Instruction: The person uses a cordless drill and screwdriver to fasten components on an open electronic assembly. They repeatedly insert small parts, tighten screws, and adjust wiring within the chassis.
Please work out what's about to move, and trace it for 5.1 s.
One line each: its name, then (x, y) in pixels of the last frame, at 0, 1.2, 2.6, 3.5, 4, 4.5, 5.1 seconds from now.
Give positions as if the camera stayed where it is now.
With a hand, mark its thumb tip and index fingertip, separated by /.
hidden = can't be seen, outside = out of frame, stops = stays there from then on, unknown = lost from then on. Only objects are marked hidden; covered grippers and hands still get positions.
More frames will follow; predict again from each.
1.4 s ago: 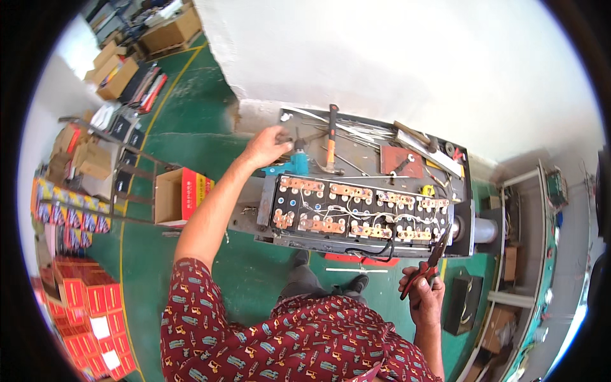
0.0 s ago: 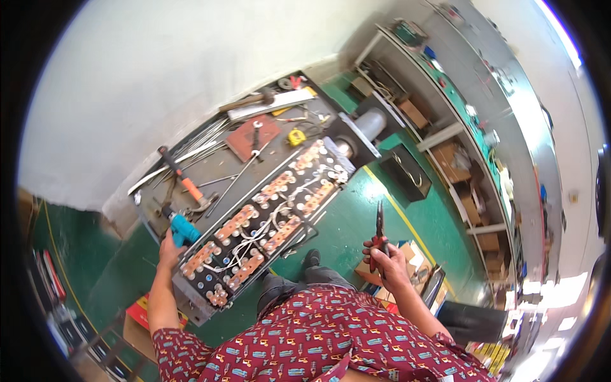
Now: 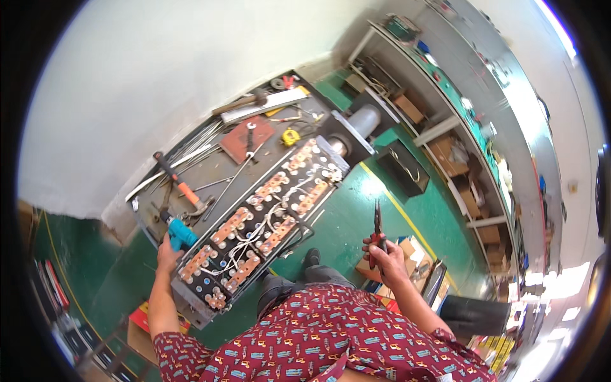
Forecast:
teal cordless drill: (180, 233) (340, 230) (345, 218) (346, 213) (347, 213) (349, 186) (339, 189)
red-handled long-nose pliers: (377, 236) (372, 163) (367, 166) (371, 166) (367, 163) (384, 191) (372, 220)
left hand: (181, 252)/(168, 228) (351, 232)/(327, 216) (364, 220)/(346, 208) (368, 216)/(346, 206) (369, 216)/(348, 206) (373, 194)/(359, 177) (363, 197)/(345, 182)
right hand: (372, 248)/(369, 239) (375, 172)/(374, 168) (373, 176)/(371, 172) (376, 175)/(375, 172) (374, 175)/(372, 171) (392, 209)/(386, 209) (385, 237)/(382, 239)

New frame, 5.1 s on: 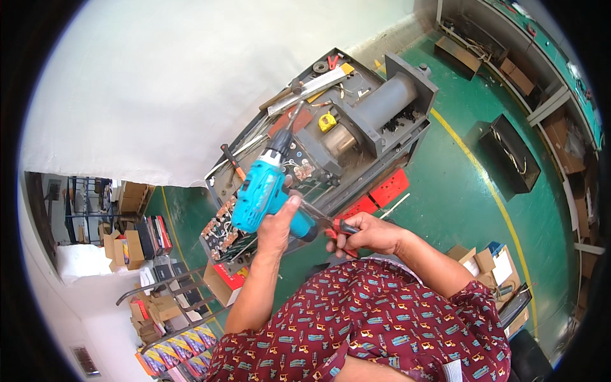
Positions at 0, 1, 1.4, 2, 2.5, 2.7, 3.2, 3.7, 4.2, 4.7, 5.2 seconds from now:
teal cordless drill: (263, 190) (225, 188) (225, 165) (226, 162) (222, 158) (219, 160) (215, 165) (214, 167) stops
red-handled long-nose pliers: (331, 223) (313, 230) (324, 200) (320, 200) (314, 199) stops
left hand: (298, 199)/(285, 181) (244, 203)/(244, 185) (241, 182)/(236, 174) (239, 181)/(232, 172) (238, 179)/(229, 173) (238, 180)/(230, 177) (235, 187)/(225, 187) (234, 187)/(225, 186) (231, 192)/(219, 192) (233, 192)/(223, 191) (234, 192)/(224, 194)
right hand: (347, 248)/(340, 249) (319, 254)/(310, 239) (327, 215)/(320, 211) (324, 215)/(316, 213) (318, 212)/(308, 214) (316, 213)/(307, 216) (317, 218)/(307, 222) stops

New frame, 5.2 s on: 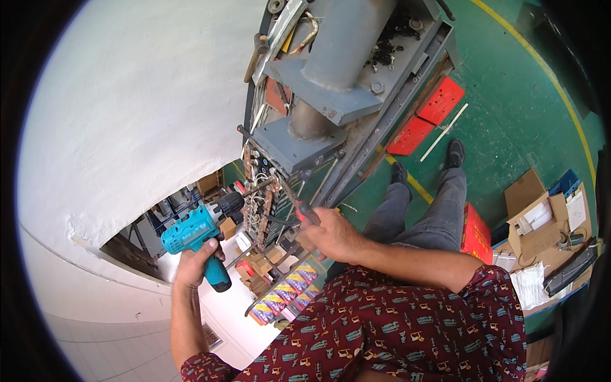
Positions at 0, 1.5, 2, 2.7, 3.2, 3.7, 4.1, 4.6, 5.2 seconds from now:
teal cordless drill: (194, 231) (200, 237) (205, 242) (205, 243) (203, 240) stops
left hand: (216, 242)/(217, 234) (223, 247)/(222, 240) (228, 250)/(224, 242) (229, 249)/(227, 241) (227, 249)/(224, 241) stops
right hand: (303, 229)/(305, 228) (301, 228)/(304, 230) (303, 228)/(305, 232) (315, 225)/(319, 229) (315, 223)/(322, 229) (323, 224)/(322, 227) (320, 226)/(317, 228) (321, 228)/(319, 230) (318, 225)/(323, 229)

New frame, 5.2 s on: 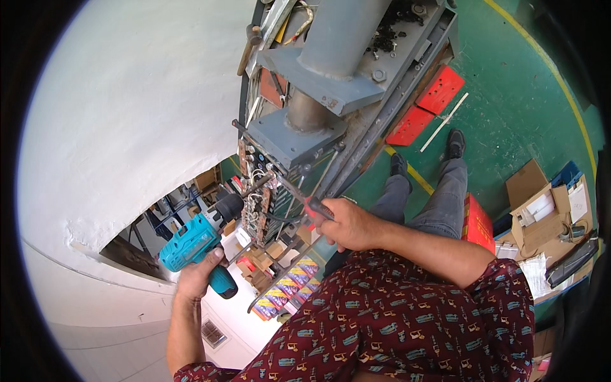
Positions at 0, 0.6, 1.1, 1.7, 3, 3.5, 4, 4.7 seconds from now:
teal cordless drill: (195, 243) (193, 243) (193, 243) (192, 242) (189, 245) (187, 242) (196, 232) (203, 216)
red-handled long-nose pliers: (309, 203) (312, 202) (311, 203) (309, 204) (306, 204) (306, 202) (318, 215) (438, 113)
left hand: (221, 251)/(217, 240) (219, 251)/(211, 242) (220, 251)/(214, 242) (220, 251)/(213, 238) (216, 250)/(212, 244) (215, 249)/(211, 241) (221, 248)/(219, 234) (221, 238)/(220, 222)
right hand: (320, 223)/(325, 226) (326, 222)/(324, 224) (327, 225)/(324, 228) (318, 224)/(319, 230) (317, 224)/(324, 228) (314, 224)/(320, 230) (338, 240)/(331, 243) (453, 146)/(441, 121)

